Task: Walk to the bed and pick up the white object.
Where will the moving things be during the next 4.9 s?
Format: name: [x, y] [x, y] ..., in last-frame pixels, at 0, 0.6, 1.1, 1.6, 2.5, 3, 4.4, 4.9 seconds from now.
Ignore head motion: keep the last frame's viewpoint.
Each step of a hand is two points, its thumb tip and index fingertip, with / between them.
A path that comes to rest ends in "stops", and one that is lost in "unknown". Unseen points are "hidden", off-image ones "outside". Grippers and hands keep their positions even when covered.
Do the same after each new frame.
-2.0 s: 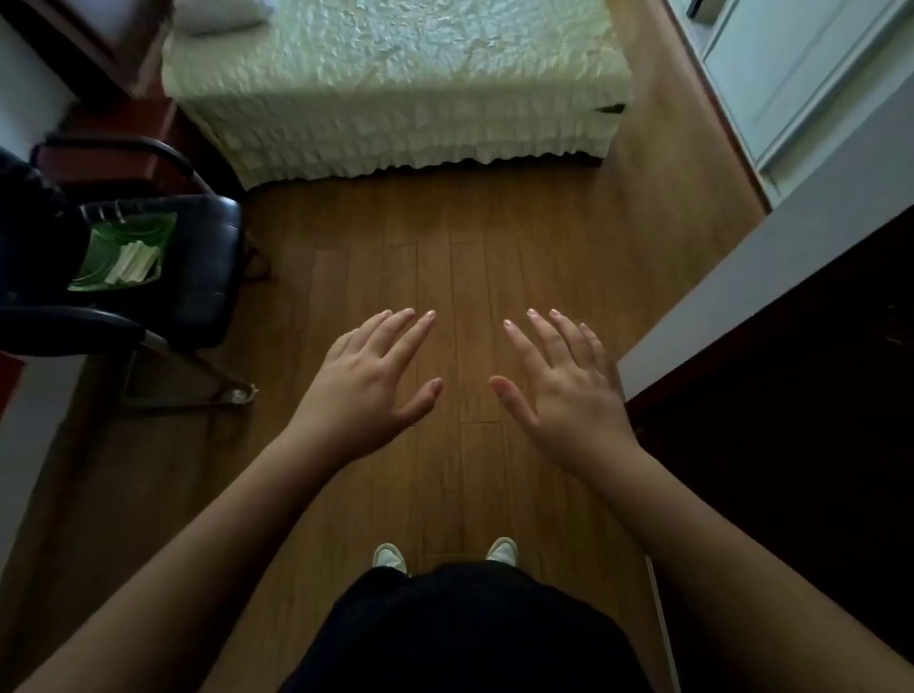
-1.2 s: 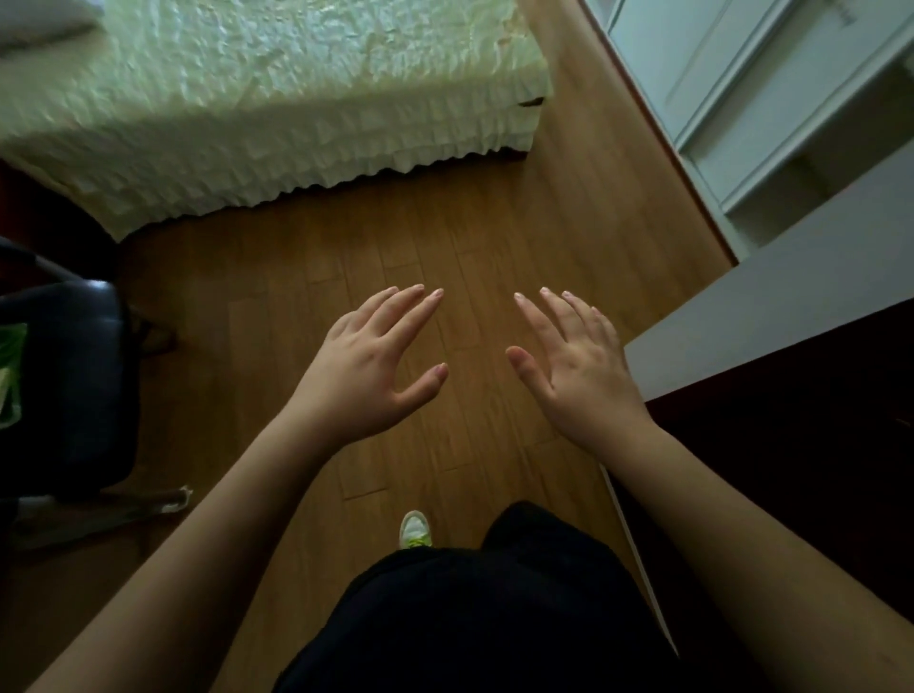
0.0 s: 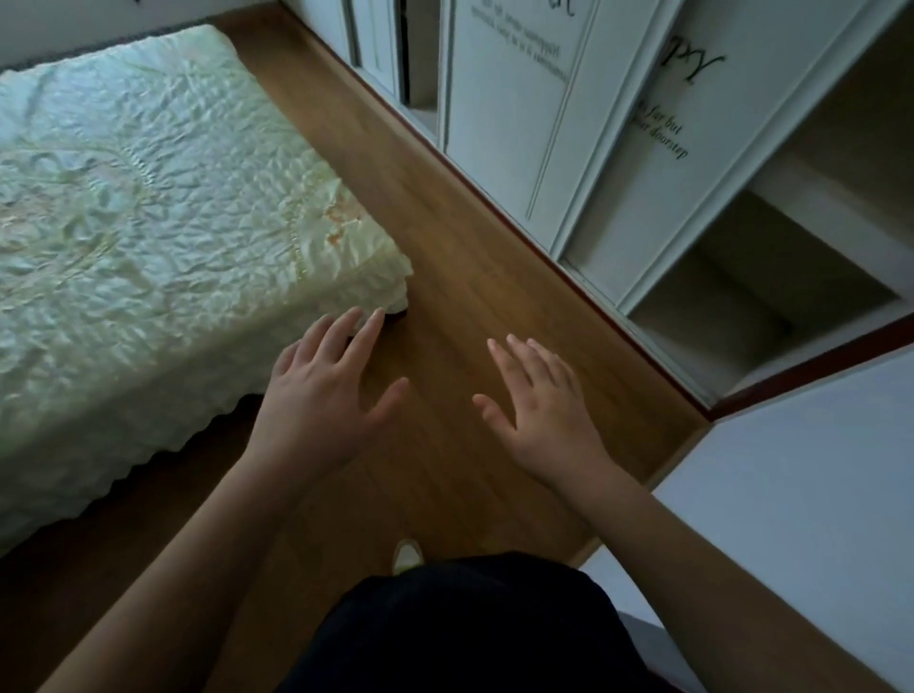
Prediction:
left hand: [408, 376]/[378, 304] [466, 140]/[451, 107] [433, 25]/[414, 7] outside outside outside outside outside
right hand: [481, 392]/[496, 339] [508, 146]/[519, 123] [473, 26]/[474, 12] outside outside outside outside outside

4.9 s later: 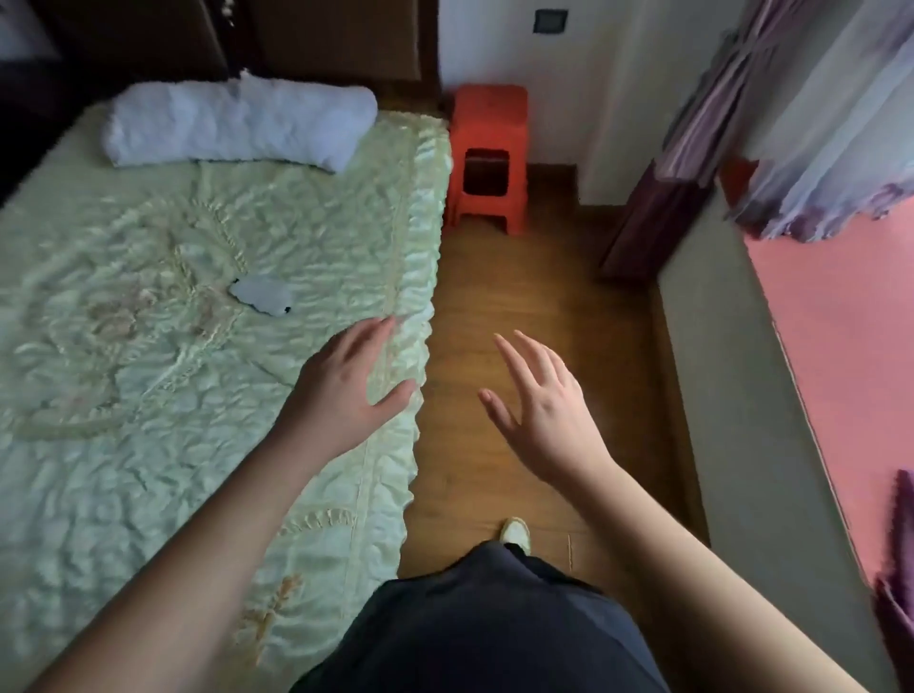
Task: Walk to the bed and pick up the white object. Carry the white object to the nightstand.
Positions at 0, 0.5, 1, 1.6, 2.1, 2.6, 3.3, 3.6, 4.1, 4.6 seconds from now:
white cloud-shaped eye mask: [261, 294] [261, 294] [261, 294] [261, 294] [259, 292] [237, 276] [158, 226] [190, 281] [368, 411] [201, 687]
left hand: [410, 380]/[393, 315] [294, 280]/[252, 246] [178, 200]/[146, 187] [194, 214]/[166, 211] [201, 254]/[177, 258] [196, 254]/[176, 262] [171, 215]/[159, 225] [216, 292]/[208, 293] [378, 384]/[378, 409] [273, 644]/outside
right hand: [481, 391]/[500, 339] [342, 259]/[339, 225] [253, 206]/[248, 186] [226, 241]/[220, 232] [255, 293]/[267, 277] [244, 280]/[235, 279] [153, 226]/[139, 221] [210, 262]/[112, 251] [424, 405]/[352, 442] [246, 672]/outside

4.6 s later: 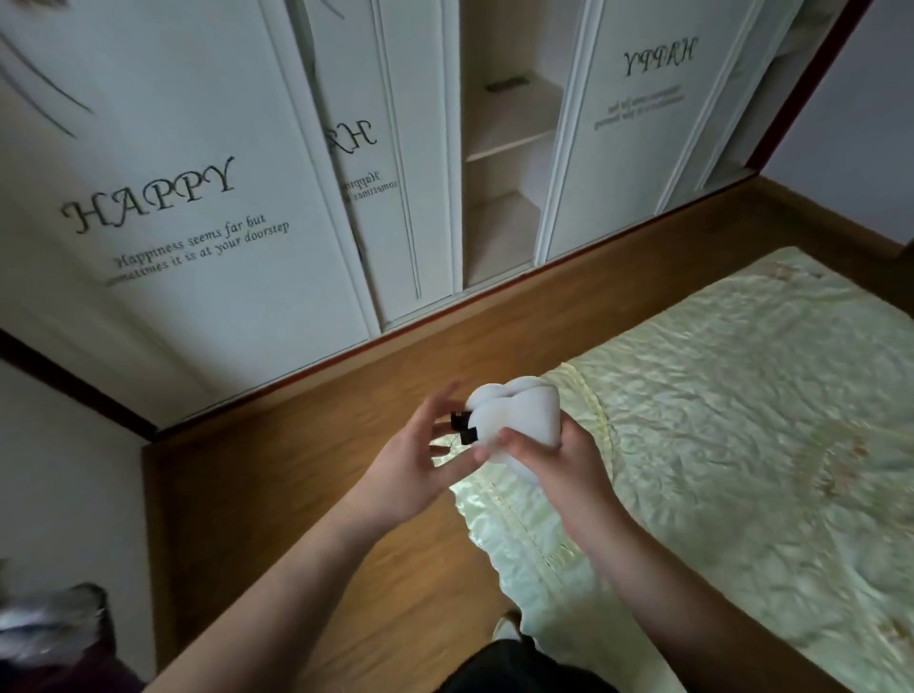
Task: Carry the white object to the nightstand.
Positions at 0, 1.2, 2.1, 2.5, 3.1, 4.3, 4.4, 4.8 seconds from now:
white cloud-shaped eye mask: [514, 414] [349, 195] [547, 116] [633, 88] [760, 82] outside outside outside
left hand: [493, 455]/[468, 386] [334, 178]/[336, 176] [547, 103]/[548, 106] [633, 74]/[634, 82] [764, 66]/[760, 75] outside outside outside
right hand: [496, 435]/[508, 414] [345, 187]/[355, 192] [569, 126]/[570, 127] [651, 112]/[650, 113] [791, 91]/[788, 93] outside outside outside

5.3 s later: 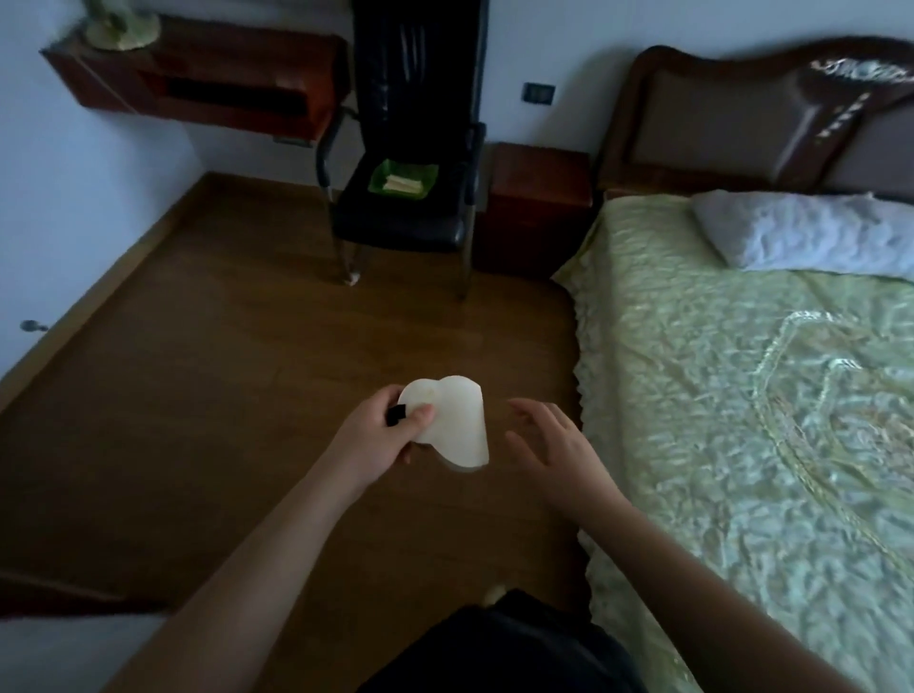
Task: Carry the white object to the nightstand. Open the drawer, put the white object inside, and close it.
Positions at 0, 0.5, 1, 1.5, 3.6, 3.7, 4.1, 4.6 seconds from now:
white cloud-shaped eye mask: [446, 420] [527, 249] [537, 178] [549, 121] [525, 212] [529, 216] [544, 230] [557, 247]
wooden nightstand drawer: [534, 219] [534, 219] [534, 219] [534, 219] hidden [533, 244] stops
left hand: [432, 401]/[423, 391] [519, 234]/[510, 237] [531, 166]/[525, 172] [543, 110]/[542, 116] [520, 208]/[515, 214] [524, 210]/[517, 218] [540, 225]/[529, 227] [551, 241]/[547, 242]
right hand: [505, 432]/[508, 398] [562, 273]/[567, 251] [572, 203]/[577, 183] [580, 154]/[583, 141] unknown

